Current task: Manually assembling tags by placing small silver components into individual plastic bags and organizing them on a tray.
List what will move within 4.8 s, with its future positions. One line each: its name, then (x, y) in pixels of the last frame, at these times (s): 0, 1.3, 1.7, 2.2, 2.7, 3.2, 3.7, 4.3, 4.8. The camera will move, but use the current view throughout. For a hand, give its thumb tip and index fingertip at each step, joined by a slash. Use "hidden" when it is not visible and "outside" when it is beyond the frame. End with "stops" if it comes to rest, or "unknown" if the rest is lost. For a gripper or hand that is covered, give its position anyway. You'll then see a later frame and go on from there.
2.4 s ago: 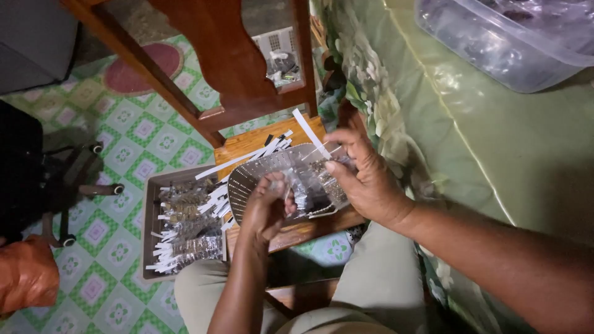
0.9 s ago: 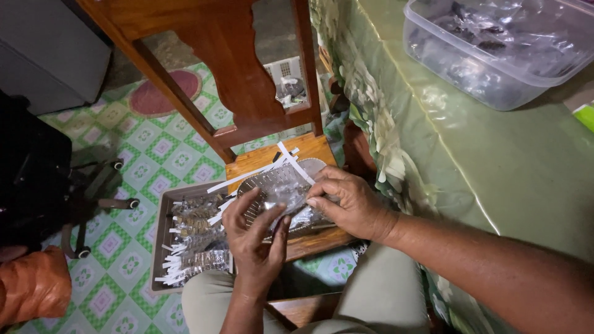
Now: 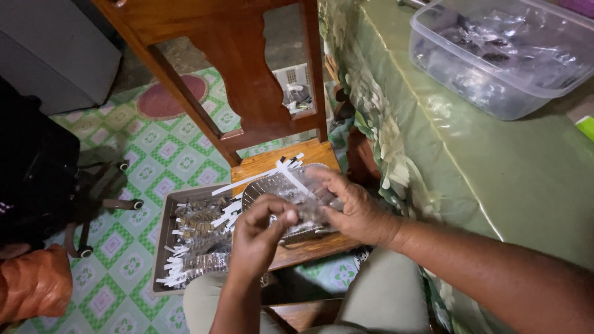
white paper strip with small packets attached: (311, 197) (312, 202) (315, 204) (314, 205) (313, 205) (318, 204) (318, 202) (318, 204) (309, 212)
metal stapler: hidden (249, 248) (249, 248) (249, 248) (249, 248) (249, 248) (235, 239) (224, 231) (246, 208)
small clear plastic packet: (304, 212) (319, 215) (321, 217) (321, 218) (321, 219) (324, 216) hidden hidden hidden
left hand: (294, 215)/(296, 218) (299, 194)/(298, 203) (302, 196)/(301, 205) (302, 197)/(301, 206) (302, 198)/(302, 207) (229, 199)/(230, 194) (255, 242)/(248, 244) (231, 235)/(225, 232) (275, 221)/(277, 207)
right hand: (311, 212)/(307, 172) (312, 206)/(311, 198) (312, 201)/(312, 196) (311, 205)/(311, 200) (314, 203)/(315, 200) (316, 200)/(316, 197) (316, 200)/(318, 200) (318, 203)/(318, 201) (317, 213)/(316, 206)

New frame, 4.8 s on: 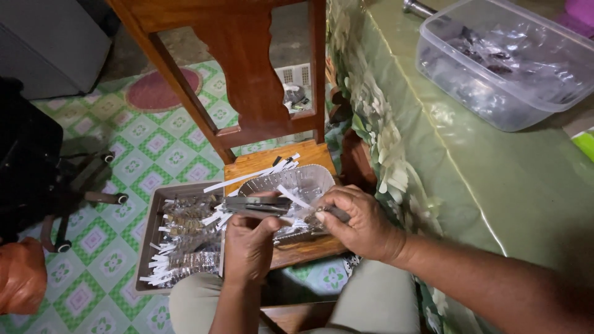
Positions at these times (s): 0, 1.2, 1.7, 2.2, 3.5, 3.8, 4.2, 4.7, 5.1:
white paper strip with small packets attached: (312, 212) (308, 223) (306, 225) (312, 227) (324, 201) (325, 196) (330, 187) (337, 183) (343, 178)
metal stapler: (258, 206) (279, 212) (276, 217) (278, 219) hidden hidden hidden hidden hidden
left hand: (278, 221)/(279, 206) (295, 231)/(290, 200) (294, 224)/(287, 211) (296, 225)/(289, 214) (245, 236)/(239, 242) (251, 246)/(239, 251) (233, 235)/(228, 235) (269, 213)/(264, 203) (276, 216)/(272, 210)
right hand: (320, 214)/(319, 207) (319, 223)/(317, 220) (318, 226)/(315, 219) (310, 233)/(307, 210) (322, 201)/(320, 184) (325, 192)/(323, 174) (331, 185)/(332, 170) (336, 178)/(337, 164) (339, 174)/(342, 161)

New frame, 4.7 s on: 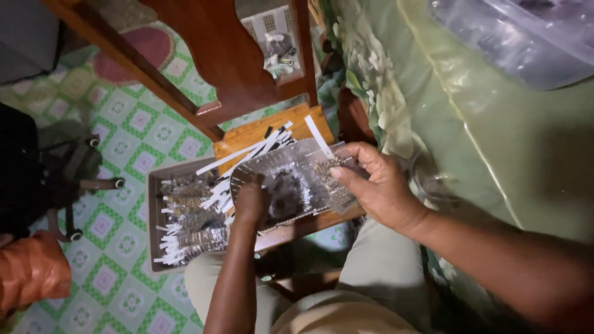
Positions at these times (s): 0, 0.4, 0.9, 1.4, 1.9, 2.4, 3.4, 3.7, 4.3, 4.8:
white paper strip with small packets attached: (334, 174) (340, 168) (336, 169) (339, 168) (339, 165) (328, 165) (330, 165) (330, 166) (331, 162) (327, 174)
small clear plastic packet: hidden hidden hidden (280, 190) (294, 180) (311, 180) (322, 191) (322, 195) (311, 189) (320, 199)
left hand: (266, 192)/(260, 182) (274, 192)/(269, 186) (281, 178)/(276, 183) (273, 180)/(275, 178) (282, 173)/(281, 168) (294, 178)/(295, 171) (314, 187)/(307, 177) (314, 191)/(305, 172) (295, 178)/(295, 179) (311, 186)/(313, 186)
right hand: (332, 169)/(333, 151) (336, 164)/(338, 147) (336, 167)/(338, 151) (339, 164)/(340, 149) (344, 164)/(350, 125) (325, 180)/(323, 171) (328, 175)/(332, 173) (329, 177)/(334, 174) (328, 180)/(329, 171) (326, 182)/(328, 178)

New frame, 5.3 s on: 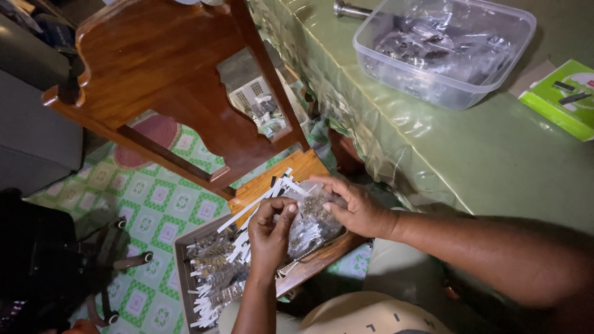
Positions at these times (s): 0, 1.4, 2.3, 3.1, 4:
white paper strip with small packets attached: (316, 204) (323, 211) stops
small clear plastic packet: (313, 213) (329, 220) stops
left hand: (294, 207)/(294, 205) (309, 199)/(308, 208) (315, 203)/(312, 208) (316, 204)/(314, 209) (271, 269)/(267, 276)
right hand: (326, 207)/(312, 180) (320, 204)/(318, 199) (322, 202)/(319, 199) (323, 206)/(322, 202) (324, 206)/(323, 204)

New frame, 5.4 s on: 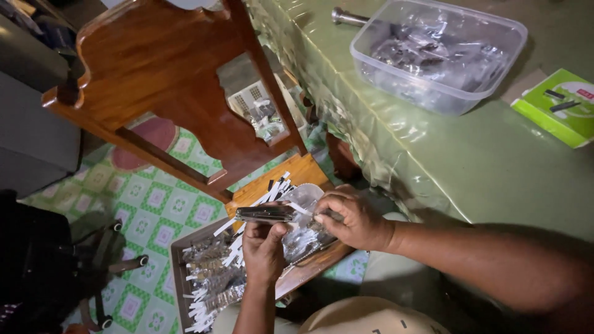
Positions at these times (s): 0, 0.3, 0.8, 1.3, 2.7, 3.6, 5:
white paper strip with small packets attached: (314, 220) (312, 220) (313, 222) (312, 223) (318, 222) (321, 212) (322, 205)
metal stapler: (265, 214) (275, 214) (279, 212) (277, 220) (285, 219) (210, 258) hidden
left hand: (283, 226)/(276, 206) (294, 224)/(286, 204) (296, 223)/(290, 202) (295, 233)/(287, 206) (305, 224)/(297, 212) (217, 249)/(216, 252) (270, 278)/(263, 285)
right hand: (317, 216)/(322, 215) (319, 216)/(320, 212) (319, 219)/(321, 218) (320, 220)/(320, 219) (318, 225)/(317, 212) (320, 210)/(314, 196) (339, 206)/(315, 185)

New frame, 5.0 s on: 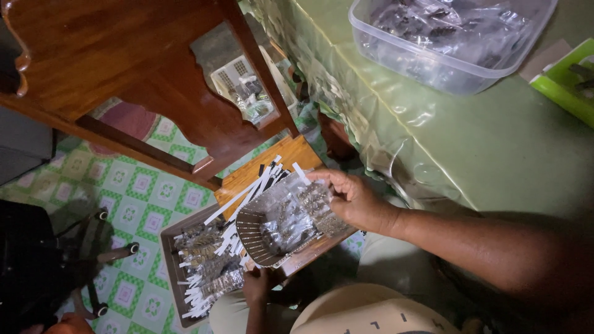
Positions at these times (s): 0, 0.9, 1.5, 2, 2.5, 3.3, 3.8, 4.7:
white paper strip with small packets attached: (316, 199) (319, 203) (320, 204) (321, 212) (309, 220) (323, 218) (323, 215) (326, 220)
left hand: (264, 268)/(256, 273) (261, 245)/(255, 237) (326, 225)/(307, 203) (326, 215)/(321, 215) (293, 202)/(294, 193) (309, 233)/(302, 203) (323, 233)/(310, 207) (314, 237)/(314, 215)
right hand: (333, 200)/(307, 179) (319, 189)/(312, 177) (320, 188)/(315, 174) (316, 196)/(310, 175) (327, 231)/(296, 196) (317, 193)/(312, 184) stops

